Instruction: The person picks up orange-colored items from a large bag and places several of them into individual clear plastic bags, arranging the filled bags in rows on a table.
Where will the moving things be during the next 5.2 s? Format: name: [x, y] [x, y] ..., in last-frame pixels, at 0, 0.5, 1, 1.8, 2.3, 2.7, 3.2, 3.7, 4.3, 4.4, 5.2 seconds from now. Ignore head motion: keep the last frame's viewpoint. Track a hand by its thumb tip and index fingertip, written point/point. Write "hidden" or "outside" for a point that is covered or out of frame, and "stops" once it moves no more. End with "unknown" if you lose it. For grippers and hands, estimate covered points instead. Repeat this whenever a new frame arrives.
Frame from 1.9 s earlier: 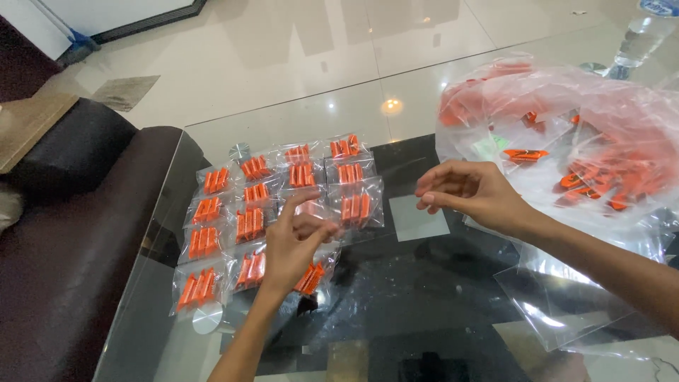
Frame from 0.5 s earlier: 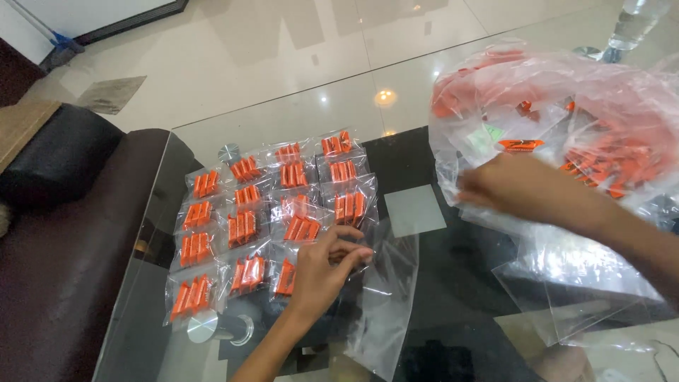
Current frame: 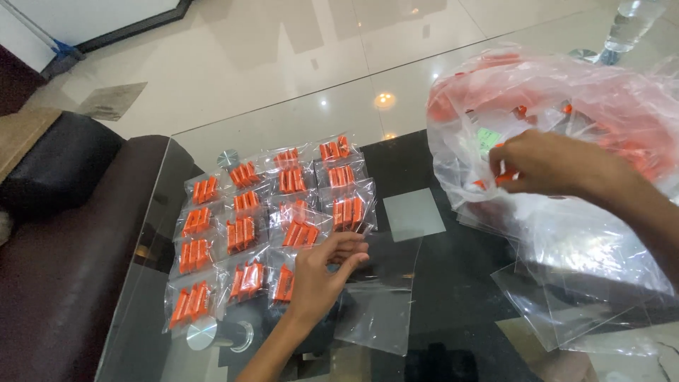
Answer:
clear plastic bag: [379, 294] [380, 303] [381, 309] [382, 317] [381, 320] [371, 309] [377, 309] [377, 314] [376, 312] [375, 312] [371, 315]
orange clothespin: [499, 179] [430, 222] [412, 246] [395, 255] [393, 265] [375, 248] [383, 255] [385, 256] [372, 255] [371, 254] [367, 257]
orange clothespin: [519, 148] [519, 148] [519, 148] [519, 148] [519, 148] [513, 142] [425, 225] [404, 254] [388, 250] stops
orange clothespin: [520, 111] [520, 111] [520, 111] [520, 111] [520, 111] [520, 111] [520, 111] [520, 111] [520, 111] [525, 103] [417, 227]
left hand: [368, 256]/[364, 239] [371, 260]/[366, 246] [373, 264]/[370, 248] [384, 266]/[387, 257] [391, 279]/[392, 257] [377, 260]/[374, 239] [385, 271]/[381, 246] [383, 263]/[387, 253] [386, 266]/[392, 247] [384, 264]/[391, 249] [379, 266]/[381, 247]
right hand: [503, 185]/[500, 181] [445, 231]/[426, 220] [427, 254]/[411, 250] [403, 259]/[401, 249] [460, 192]/[476, 204] [522, 148]/[520, 138] [446, 237]/[421, 224] [408, 257]/[392, 247] [522, 139]/[536, 152] [520, 107]/[542, 122] [435, 236]/[410, 224]

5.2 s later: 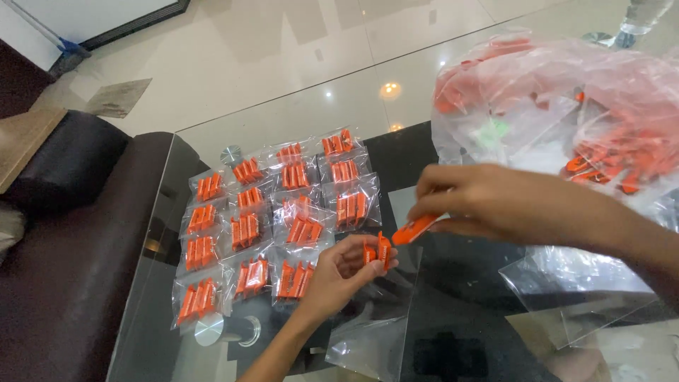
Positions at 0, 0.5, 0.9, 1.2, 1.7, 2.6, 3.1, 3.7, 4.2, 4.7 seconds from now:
clear plastic bag: [373, 313] [373, 314] [374, 307] [375, 293] [370, 300] [380, 294] [380, 309] [381, 271] [385, 229] [358, 215]
orange clothespin: [369, 255] [372, 258] [364, 249] [355, 241] [366, 254] [367, 278] [373, 293] [374, 264] [379, 261] [357, 240]
orange clothespin: [384, 250] [385, 253] [375, 248] [365, 239] [377, 248] [377, 274] [385, 293] [383, 263] [386, 263] [363, 237]
orange clothespin: [415, 228] [406, 249] [388, 253] [378, 240] [387, 252] [386, 258] [401, 279] [395, 257] [396, 257] [372, 228]
left hand: [381, 263]/[384, 245] [382, 268]/[385, 247] [375, 257]/[377, 237] [367, 249]/[365, 228] [383, 259]/[374, 235] [374, 253]/[368, 224] [388, 268]/[387, 240] [389, 278]/[387, 239] [390, 274]/[389, 243] [364, 245]/[358, 219]
right hand: [437, 233]/[412, 221] [422, 246]/[405, 246] [394, 244]/[382, 239] [391, 240]/[376, 226] [391, 233]/[395, 233] [391, 243]/[390, 242] [398, 237]/[402, 261] [395, 201]/[401, 224] [408, 202]/[401, 193] [383, 233]/[372, 213]

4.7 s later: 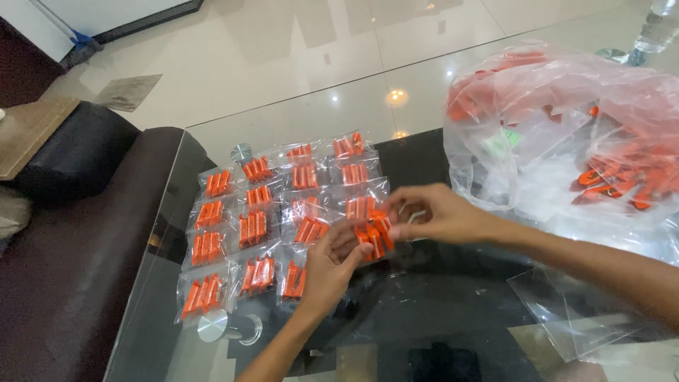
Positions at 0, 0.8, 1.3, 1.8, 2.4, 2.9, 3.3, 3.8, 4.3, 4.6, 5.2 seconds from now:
clear plastic bag: [366, 218] [367, 200] [372, 203] [379, 203] [387, 209] [386, 209] [367, 204] [369, 204] [371, 212] [376, 216] [377, 229]
orange clothespin: [364, 242] [362, 236] [360, 241] [365, 241] [367, 244] [369, 245] [361, 237] [363, 236] [363, 234] [372, 246] [372, 259]
orange clothespin: [375, 239] [374, 235] [371, 238] [378, 240] [378, 243] [381, 245] [372, 235] [374, 234] [374, 233] [382, 241] [384, 255]
orange clothespin: [384, 230] [385, 230] [384, 235] [389, 237] [391, 241] [393, 244] [384, 234] [386, 231] [386, 230] [393, 238] [395, 251]
left hand: [371, 248]/[366, 222] [379, 251]/[363, 223] [383, 255]/[368, 226] [383, 253]/[373, 226] [361, 239]/[373, 225] [362, 241]/[375, 229] [355, 239]/[362, 221] [360, 238]/[365, 220] [361, 236]/[367, 219] [371, 241]/[373, 223] [350, 231]/[331, 211]
right hand: [391, 236]/[380, 216] [390, 238]/[373, 218] [392, 227]/[379, 226] [394, 233]/[386, 222] [393, 227]/[385, 227] [397, 223]/[389, 220] [394, 240]/[382, 219] [394, 235]/[380, 216] [396, 235]/[385, 203] [396, 222]/[384, 214] [397, 225]/[386, 206]

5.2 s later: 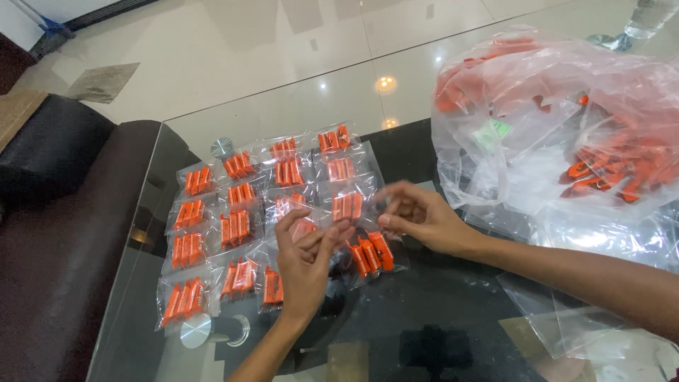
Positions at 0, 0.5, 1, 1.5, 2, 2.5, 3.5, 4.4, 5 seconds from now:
clear plastic bag: [363, 228] [362, 230] [355, 229] [362, 230] [365, 231] [361, 235] [358, 239] [361, 250] [361, 250]
orange clothespin: [359, 259] [356, 249] [344, 238] [351, 234] [355, 235] [353, 239] stops
orange clothespin: [370, 255] [368, 246] [356, 236] [362, 232] [364, 233] [362, 237] [362, 237] [362, 246] [362, 246]
orange clothespin: [382, 250] [380, 241] [368, 233] [372, 230] [375, 232] [372, 232] [372, 236] [371, 251] [371, 251]
packet of orange clothespins: [273, 286] [273, 286] [273, 286] [284, 287] [314, 270] [301, 256] [293, 264] [299, 264] [302, 265]
packet of orange clothespins: [182, 300] [182, 300] [182, 300] [182, 300] [182, 300] [182, 300] [182, 300] [178, 298] [181, 271]
left hand: [335, 231]/[314, 210] [333, 228]/[336, 223] [313, 225]/[304, 208] [274, 270]/[273, 251] [310, 242]/[306, 234] [291, 231]/[292, 222] [228, 269]/[218, 239] [182, 289]/[172, 271] [182, 268]/[170, 244]
right hand: [384, 223]/[372, 204] [385, 219]/[376, 212] [378, 229]/[373, 220] [383, 222]/[374, 194] [383, 221]/[377, 195] [368, 247]/[358, 207] [368, 263]/[356, 246] [309, 282]/[286, 245] [255, 283]/[238, 255]

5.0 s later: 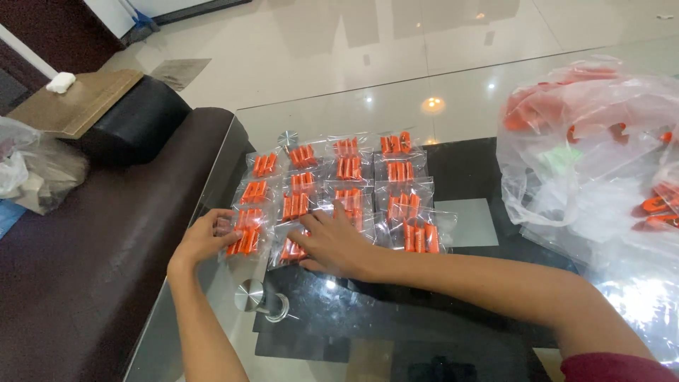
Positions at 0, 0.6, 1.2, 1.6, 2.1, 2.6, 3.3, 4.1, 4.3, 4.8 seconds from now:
packet of orange clothespins: [264, 164] [264, 164] [264, 164] [264, 164] [264, 164] [264, 164] [264, 164] [264, 164] [259, 162] [247, 157]
packet of orange clothespins: [294, 248] [298, 249] [303, 247] [301, 247] [301, 241] [302, 244] [291, 217] stops
packet of orange clothespins: [295, 205] [295, 205] [298, 203] [297, 202] [297, 202] [299, 205] [295, 190] stops
left hand: [238, 240]/[231, 217] [290, 230]/[270, 193] [316, 268]/[306, 201] [316, 266]/[305, 202] [317, 260]/[308, 202] [301, 256]/[290, 221] [286, 222]/[282, 195] [253, 250]/[229, 238] [250, 251]/[236, 237] [248, 252]/[239, 225]
right hand: [303, 264]/[293, 235] [310, 172]/[299, 158] [302, 166]/[292, 151] [304, 182]/[306, 172] [300, 167]/[302, 155] [304, 194]/[313, 189] [307, 186]/[301, 169] [276, 171]/[272, 161] [263, 187]/[269, 178] [265, 209]/[268, 181]

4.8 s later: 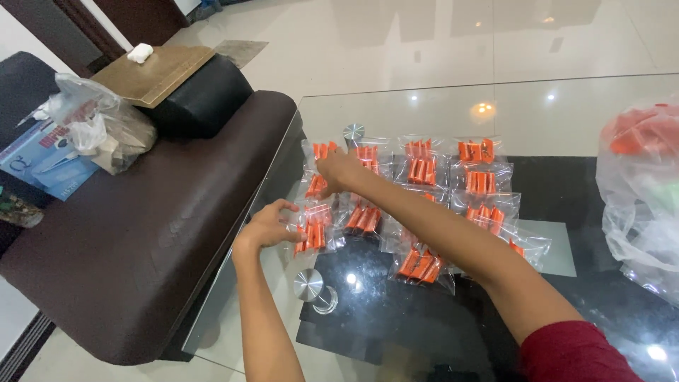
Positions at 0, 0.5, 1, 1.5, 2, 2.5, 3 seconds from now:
packet of orange clothespins: [310, 237] [307, 231] [306, 216] [308, 216] [309, 215] [311, 199] [314, 197]
packet of orange clothespins: [317, 214] [319, 208] [319, 196] [321, 194] [321, 191] [322, 179] [321, 174]
packet of orange clothespins: [317, 186] [318, 173] [320, 167] [320, 181] [320, 181] [323, 167] [322, 166]
left hand: [304, 243]/[296, 214] [303, 237]/[298, 212] [302, 222]/[298, 194] [305, 222]/[300, 193] [306, 224]/[300, 189] [306, 203]/[291, 171] [327, 207]/[310, 175]
right hand: [319, 201]/[325, 173] [324, 188]/[320, 159] [326, 171]/[328, 149] [321, 176]/[319, 175] [317, 176]/[322, 173] [324, 157]/[326, 151] [359, 130]/[360, 125]

